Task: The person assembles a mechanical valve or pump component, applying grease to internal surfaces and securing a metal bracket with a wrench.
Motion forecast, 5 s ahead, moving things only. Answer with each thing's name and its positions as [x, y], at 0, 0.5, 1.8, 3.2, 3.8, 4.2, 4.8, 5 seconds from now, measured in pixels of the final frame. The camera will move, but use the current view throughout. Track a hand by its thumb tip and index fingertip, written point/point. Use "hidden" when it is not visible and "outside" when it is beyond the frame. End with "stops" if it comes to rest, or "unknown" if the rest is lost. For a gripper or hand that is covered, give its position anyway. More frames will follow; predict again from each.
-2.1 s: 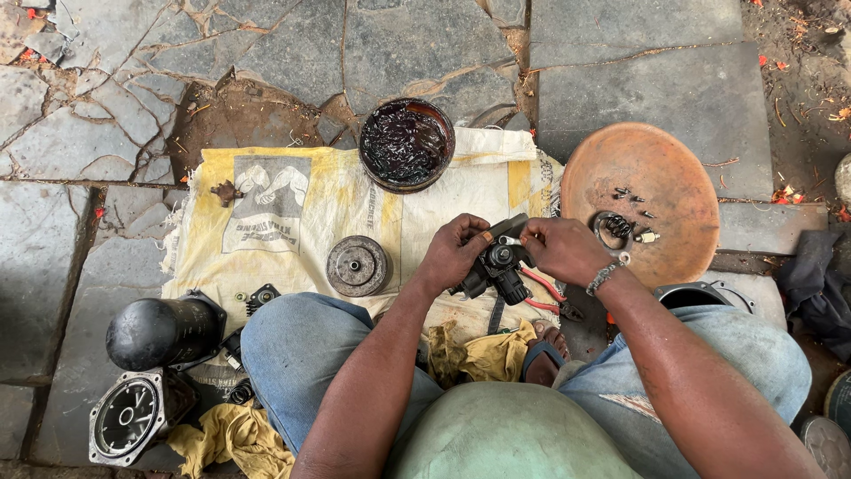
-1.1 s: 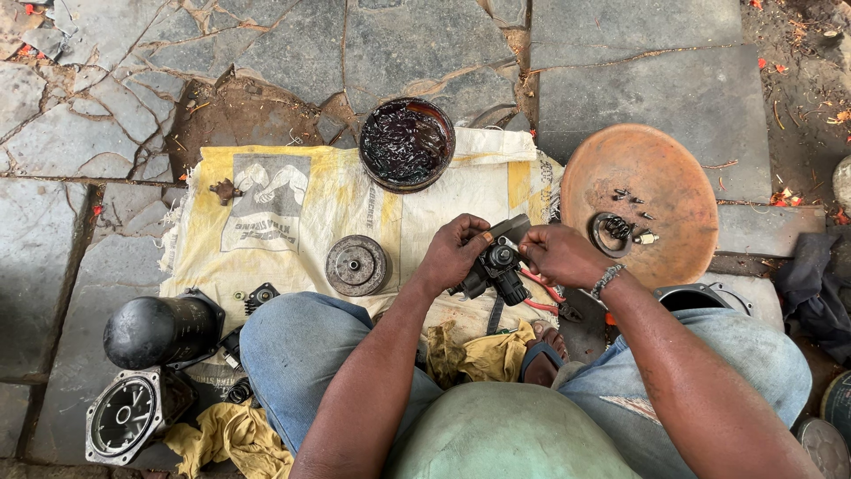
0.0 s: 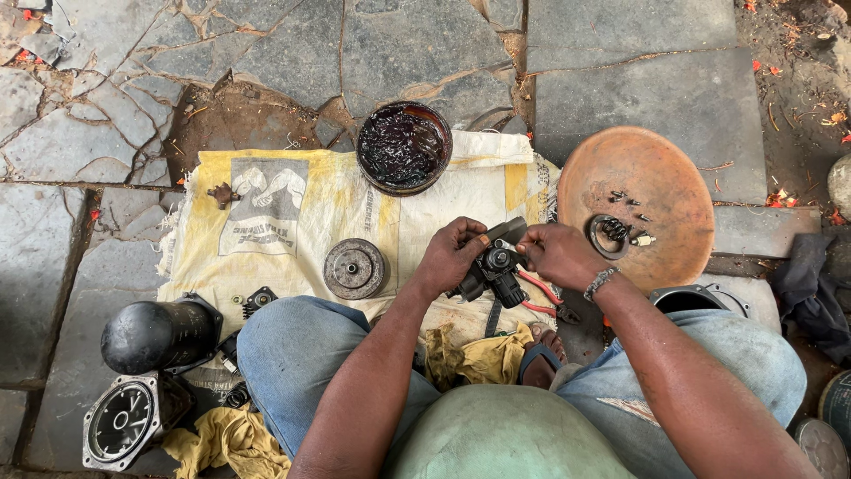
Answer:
silver combination wrench: [553, 275] [564, 244] [562, 246] [563, 241] [564, 234] [562, 266] [565, 238] [562, 229]
right hand: [520, 249]/[525, 255] [517, 243]/[525, 243] [519, 243]/[528, 247] [519, 242]/[530, 245] [519, 242]/[524, 235] [524, 254]/[525, 250] [521, 241]/[530, 240] [520, 238]/[525, 234]

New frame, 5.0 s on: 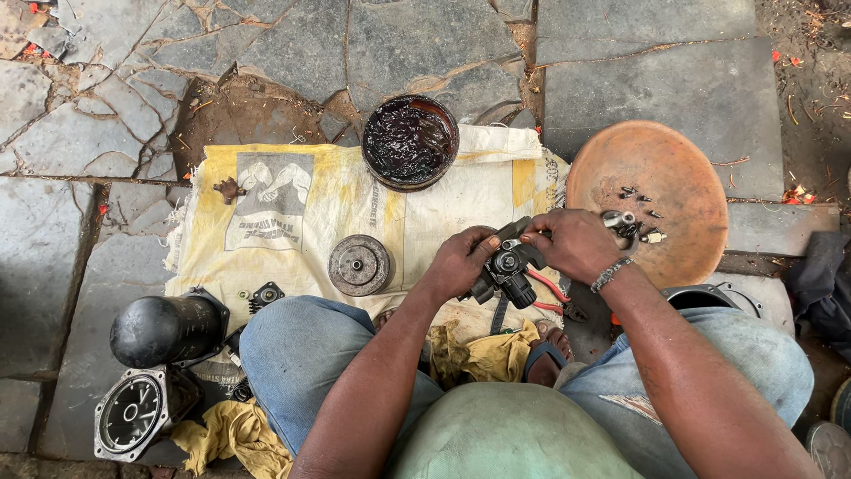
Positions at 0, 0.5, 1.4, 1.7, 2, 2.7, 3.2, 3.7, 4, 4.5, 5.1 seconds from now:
silver combination wrench: [569, 232] [570, 241] [571, 248] [587, 250] [577, 299] [563, 309] [572, 282] [566, 297] [561, 306] [564, 302] [561, 308]
left hand: [497, 239]/[495, 238] [497, 239]/[495, 239] [493, 243]/[492, 238] [493, 244]/[492, 242] [489, 238]/[487, 235] [491, 241]/[498, 218] stops
right hand: [526, 241]/[531, 236] [527, 244]/[531, 241] [527, 244]/[530, 244] [548, 234]/[553, 237] [547, 274]/[552, 276] [527, 278]/[531, 287] [531, 274]/[529, 271] [532, 275]/[529, 276] [526, 280]/[525, 279] [525, 277]/[527, 278] [523, 280]/[524, 285]

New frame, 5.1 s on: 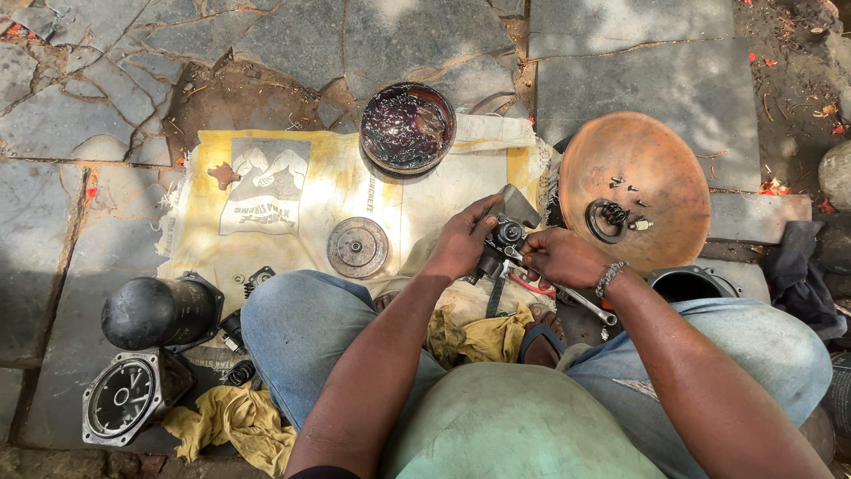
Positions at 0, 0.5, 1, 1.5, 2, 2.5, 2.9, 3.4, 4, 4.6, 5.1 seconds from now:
silver combination wrench: [561, 286] [560, 287] [569, 263] [568, 254] [567, 263] [564, 270] [561, 288] [559, 282] [563, 263] stops

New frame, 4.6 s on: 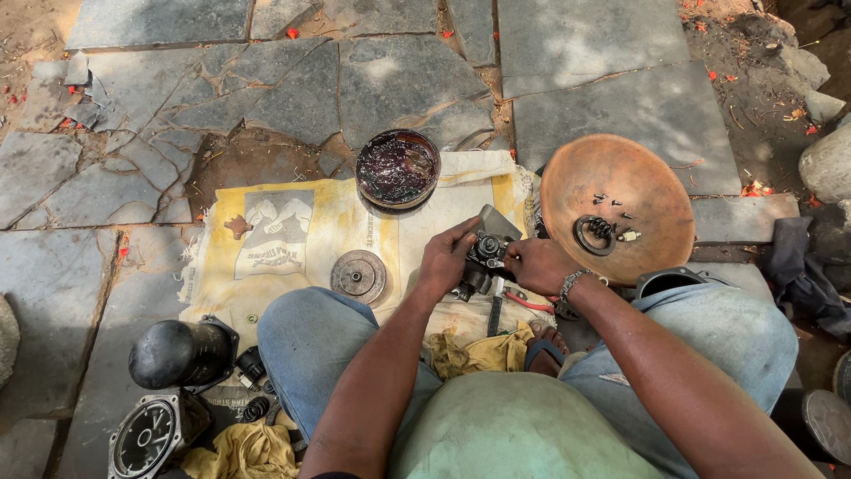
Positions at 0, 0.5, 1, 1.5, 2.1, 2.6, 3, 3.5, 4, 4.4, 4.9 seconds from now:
silver combination wrench: [549, 271] [550, 267] [550, 271] [547, 279] [536, 300] [540, 286] [547, 268] [546, 277] [543, 292] [532, 302] [544, 281]

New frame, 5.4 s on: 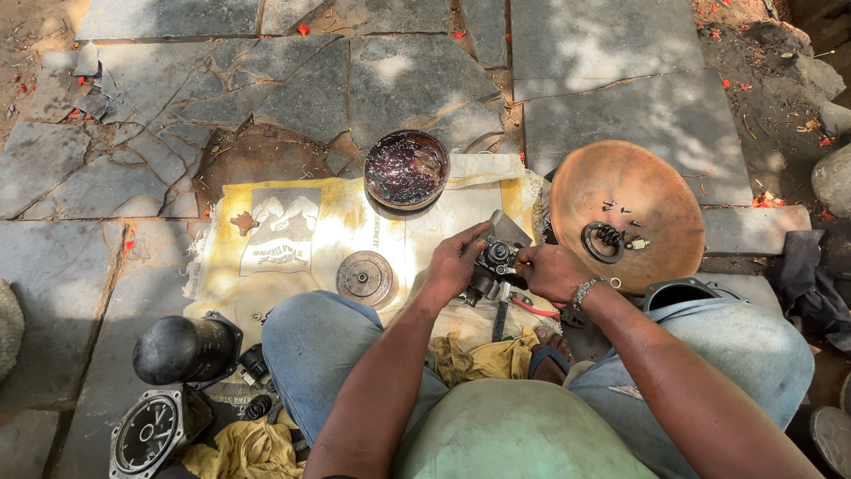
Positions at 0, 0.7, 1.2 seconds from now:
silver combination wrench: [557, 277] [537, 312] [539, 311]
right hand: [521, 273]/[522, 275] [511, 282]/[513, 290] [514, 281]/[515, 288]

